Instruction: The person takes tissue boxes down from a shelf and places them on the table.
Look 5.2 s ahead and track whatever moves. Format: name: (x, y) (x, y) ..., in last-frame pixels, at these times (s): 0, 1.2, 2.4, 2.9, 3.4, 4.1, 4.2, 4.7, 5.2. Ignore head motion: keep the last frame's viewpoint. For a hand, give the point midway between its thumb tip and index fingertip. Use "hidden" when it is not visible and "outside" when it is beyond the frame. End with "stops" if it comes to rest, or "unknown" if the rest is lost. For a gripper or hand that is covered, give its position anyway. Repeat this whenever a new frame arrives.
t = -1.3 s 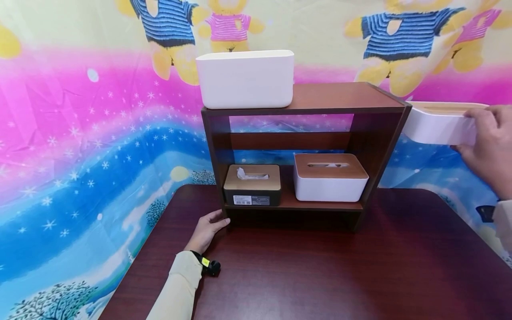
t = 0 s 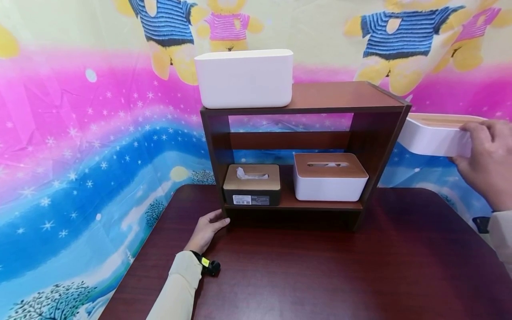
shallow white tissue box with light wooden lid and yellow tissue: (443, 133) (439, 147) (437, 161) (439, 167) (436, 175) (429, 185) (429, 186) (426, 190) (426, 194)
right hand: (467, 141) (462, 155) (453, 171) (451, 180) (448, 190) (443, 199) (442, 201) (438, 205) (438, 208)

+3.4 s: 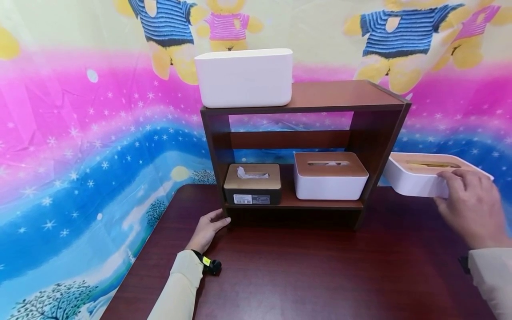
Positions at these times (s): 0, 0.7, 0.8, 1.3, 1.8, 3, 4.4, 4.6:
shallow white tissue box with light wooden lid and yellow tissue: (435, 173) (429, 183) (428, 184) (426, 188) (426, 192) (421, 199) (413, 206) (412, 207)
right hand: (448, 188) (442, 197) (441, 199) (437, 203) (438, 206) (432, 213) (425, 219) (424, 220)

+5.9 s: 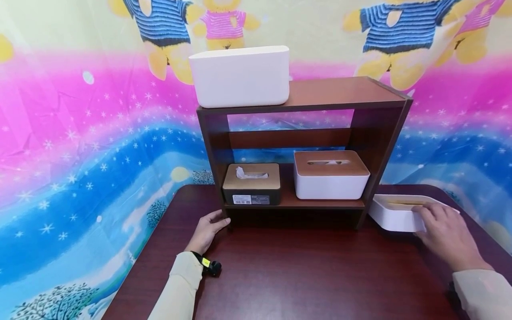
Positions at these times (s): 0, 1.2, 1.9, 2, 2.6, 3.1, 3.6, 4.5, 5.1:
right hand: (418, 223) (414, 225) (416, 227) (414, 228) (411, 226) (411, 226) (411, 230) stops

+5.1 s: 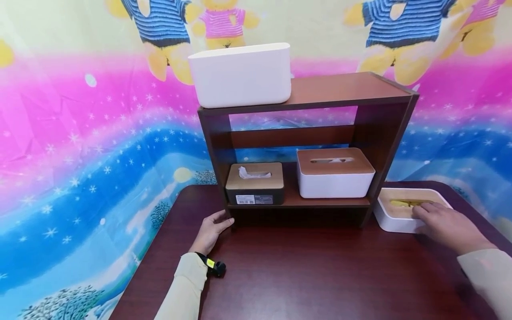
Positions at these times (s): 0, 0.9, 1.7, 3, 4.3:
right hand: (420, 227) (426, 219) (430, 205) (432, 190) (421, 167)

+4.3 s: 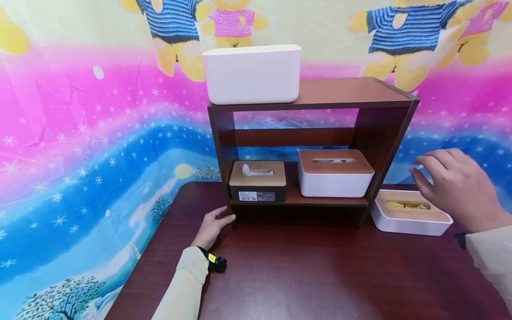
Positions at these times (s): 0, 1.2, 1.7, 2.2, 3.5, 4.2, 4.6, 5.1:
right hand: (420, 168) (402, 157) (387, 151) (377, 145) (346, 126) (334, 117) (331, 110) (322, 106)

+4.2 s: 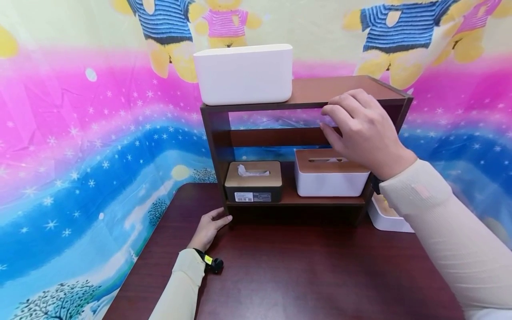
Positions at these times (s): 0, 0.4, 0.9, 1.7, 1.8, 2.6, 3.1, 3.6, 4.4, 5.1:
right hand: (326, 117) (322, 110) (313, 106) (298, 98) (295, 97) (280, 89) (271, 82) (260, 79) (239, 77) (232, 75)

